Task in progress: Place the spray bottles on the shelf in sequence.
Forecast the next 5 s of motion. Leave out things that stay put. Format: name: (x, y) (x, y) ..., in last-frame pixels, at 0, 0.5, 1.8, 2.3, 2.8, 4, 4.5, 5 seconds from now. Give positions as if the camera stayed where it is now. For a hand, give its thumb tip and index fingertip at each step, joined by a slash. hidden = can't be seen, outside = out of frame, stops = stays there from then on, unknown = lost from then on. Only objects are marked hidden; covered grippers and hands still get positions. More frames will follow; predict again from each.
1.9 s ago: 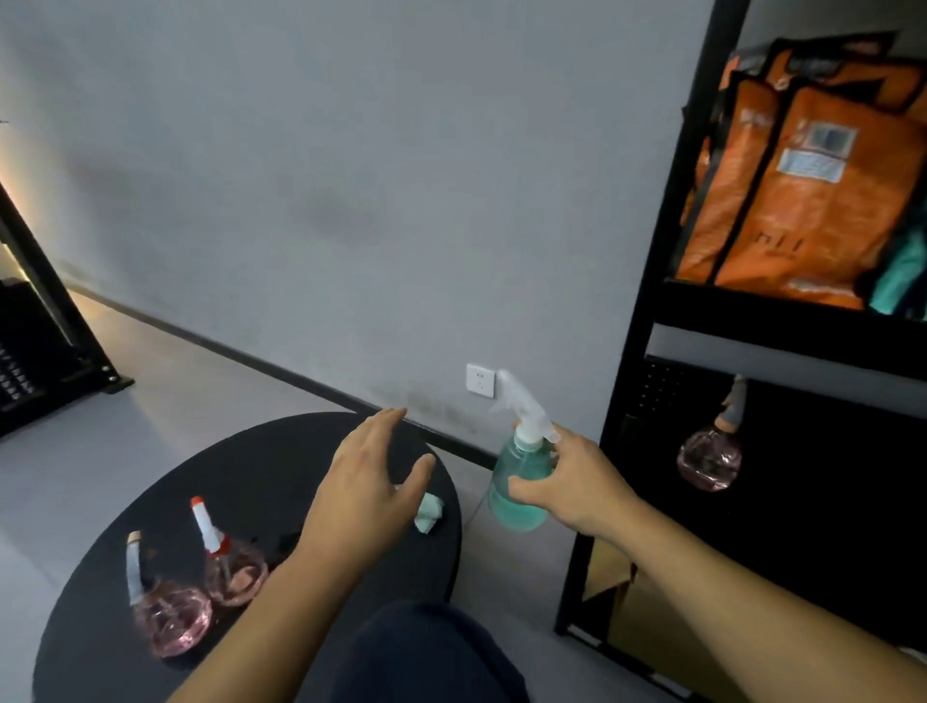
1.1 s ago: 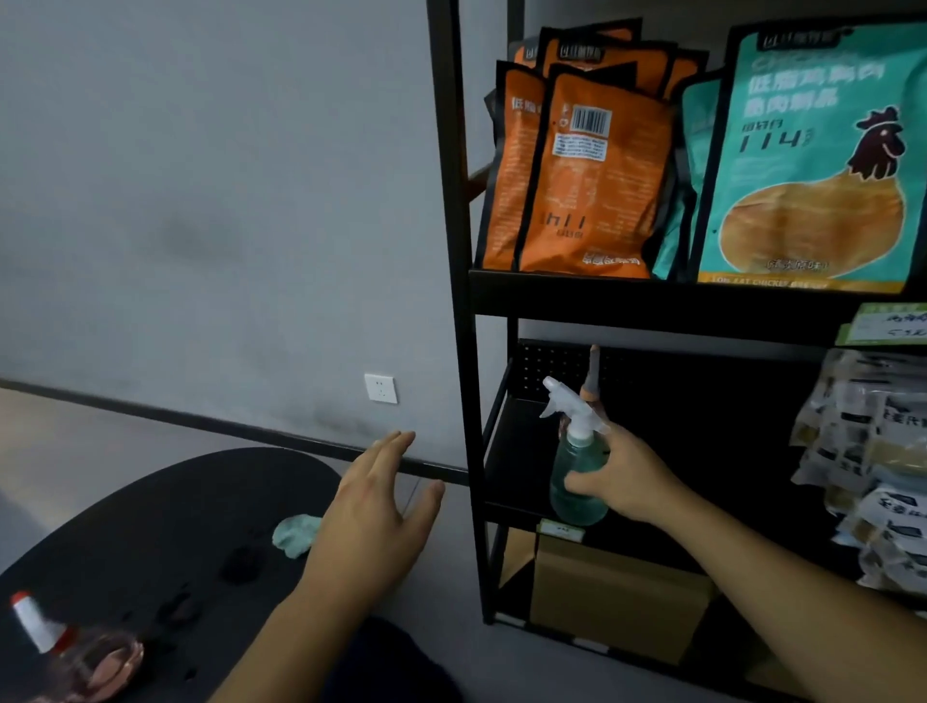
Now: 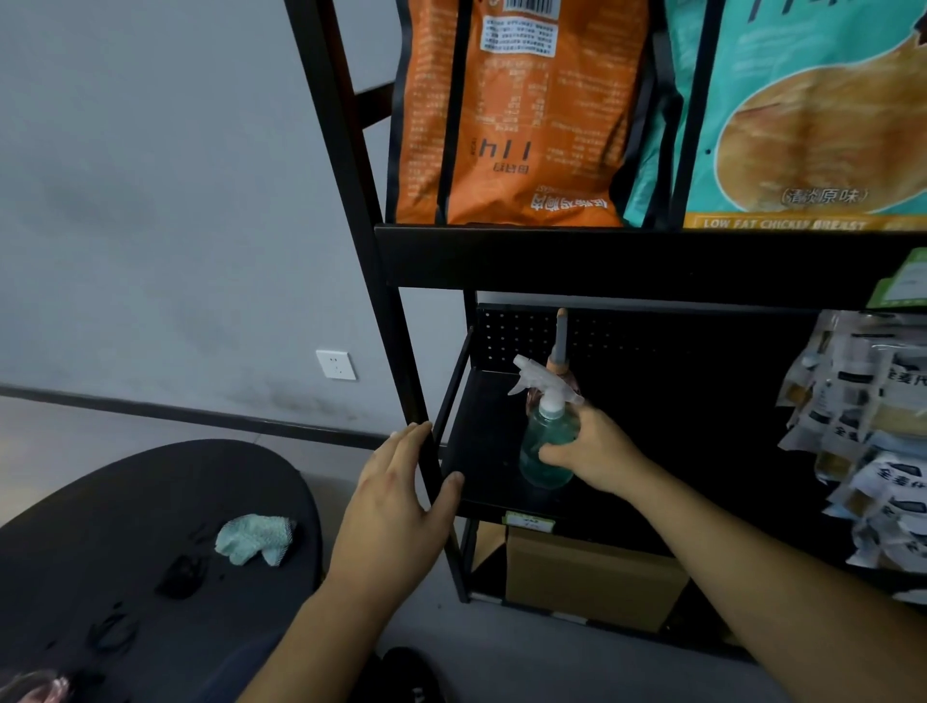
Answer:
pink spray bottle with red and white trigger: (32, 689) (32, 689) (32, 689) (32, 689) (19, 688) (58, 674) (43, 620) (137, 537)
left hand: (456, 471)/(427, 418) (427, 478)/(395, 420) outside outside outside outside outside (30, 556)/(7, 552)
right hand: (543, 454)/(540, 413) (550, 465)/(579, 407) outside outside outside outside (33, 593)/(47, 493) (166, 545)/(185, 435)

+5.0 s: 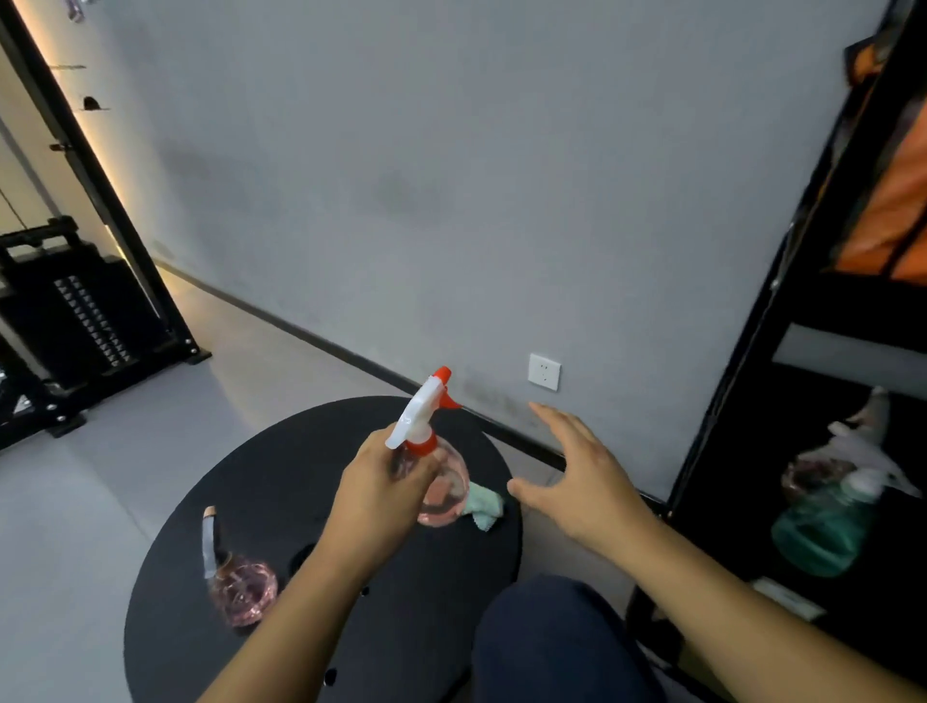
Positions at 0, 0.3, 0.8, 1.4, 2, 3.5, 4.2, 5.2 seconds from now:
pink spray bottle with red and white trigger: (432, 464) (589, 484) (868, 554) outside outside outside outside outside
left hand: (437, 452)/(435, 443) (573, 458)/(567, 440) (846, 530)/(837, 508) outside outside outside (919, 506)/(831, 407) (371, 479)/(318, 423)
right hand: (512, 480)/(533, 398) (653, 506)/(689, 411) outside outside outside outside outside (407, 498)/(431, 390)

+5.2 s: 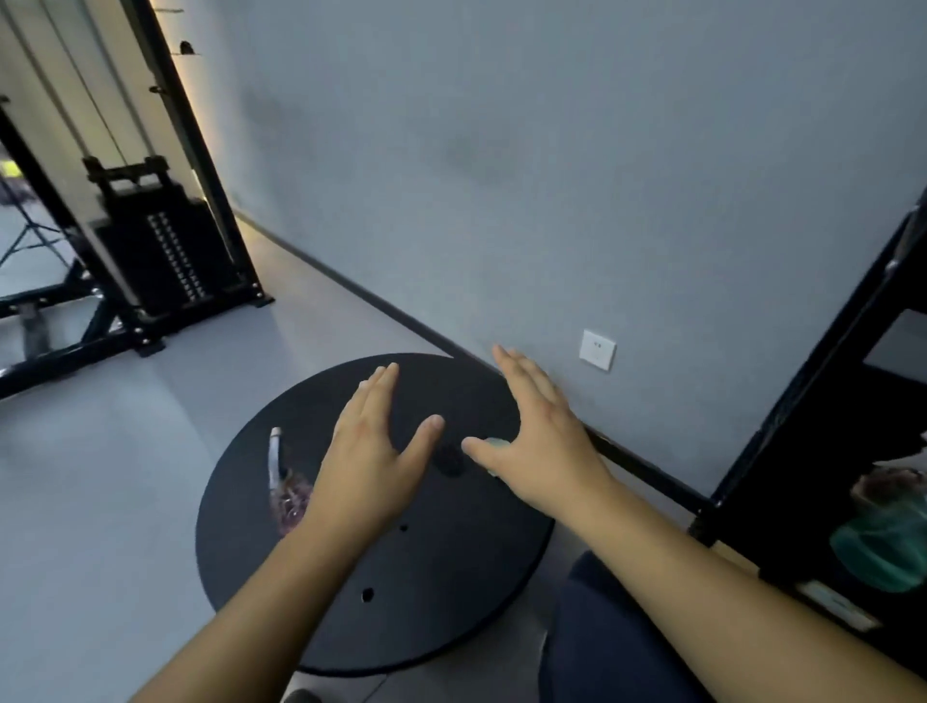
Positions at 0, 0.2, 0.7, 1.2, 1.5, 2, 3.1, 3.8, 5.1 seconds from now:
pink spray bottle with grey trigger: (287, 494) (287, 494) (287, 494) (291, 490) (290, 488) (290, 485) (505, 412) outside outside
left hand: (434, 414)/(389, 357) (382, 431)/(339, 382) (290, 482)/(238, 452) (310, 501)/(280, 483) (303, 488)/(289, 479) (295, 477)/(291, 474) (516, 403)/(519, 387) outside outside
right hand: (465, 437)/(499, 339) (408, 439)/(435, 347) (326, 461)/(340, 377) (333, 451)/(348, 375) (341, 453)/(355, 377) (349, 456)/(363, 380) (583, 465)/(643, 363) outside outside

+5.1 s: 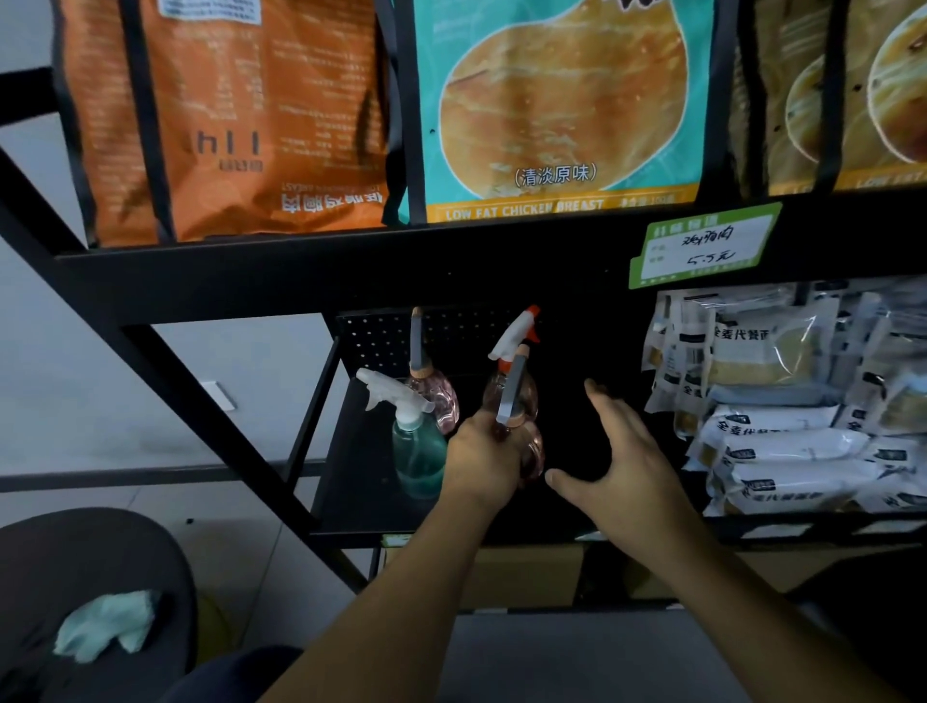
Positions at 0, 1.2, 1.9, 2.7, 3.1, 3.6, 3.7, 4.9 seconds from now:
left hand: (528, 421)/(517, 425) (446, 498)/(403, 427) (425, 489)/(377, 417) (414, 491)/(369, 426) (403, 492)/(360, 432) (423, 479)/(382, 418) (434, 470)/(392, 412) (471, 462)/(425, 402)
right hand: (546, 468)/(594, 373) (510, 489)/(558, 385) (495, 425)/(544, 341) (489, 370)/(521, 380) (486, 327)/(497, 353) (502, 330)/(512, 343) (504, 332)/(510, 347) (497, 331)/(510, 329)

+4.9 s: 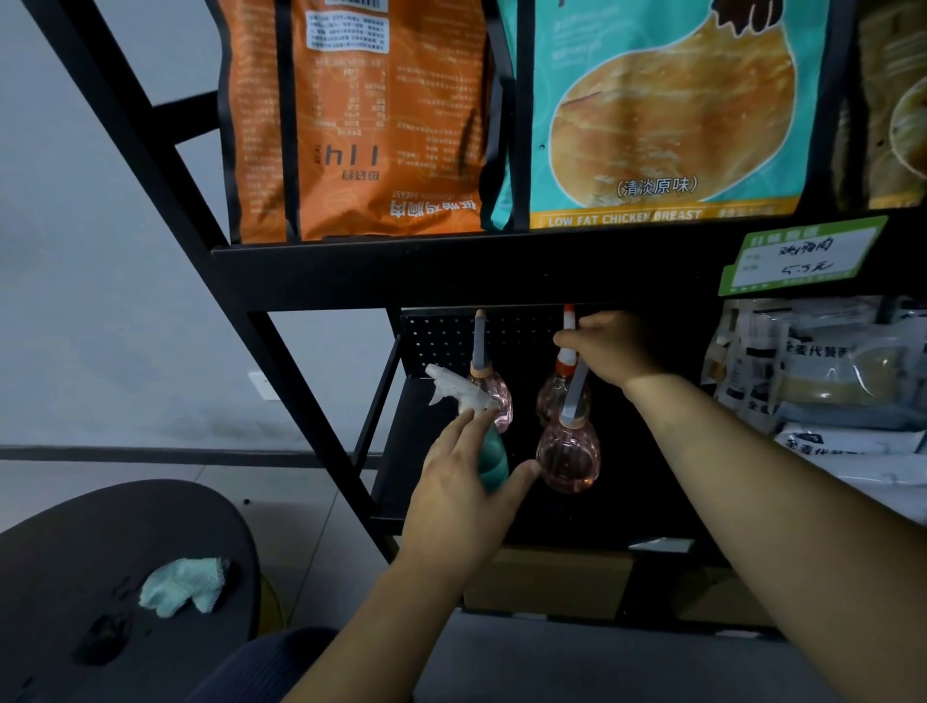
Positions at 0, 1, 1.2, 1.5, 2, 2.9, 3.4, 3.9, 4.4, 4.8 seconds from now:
left hand: (536, 458)/(492, 399) (500, 473)/(451, 414) (498, 474)/(452, 417) (498, 478)/(455, 421) (497, 472)/(458, 422) (482, 457)/(430, 419) (497, 427)/(463, 417) (503, 426)/(464, 407) (502, 435)/(465, 406) (489, 440)/(470, 416)
right hand: (559, 336)/(570, 335) (560, 414)/(570, 393) (563, 416)/(568, 394) (547, 437)/(570, 418) (563, 434)/(574, 406) (501, 472)/(516, 401) (519, 494)/(537, 418) (526, 494)/(546, 421) stops

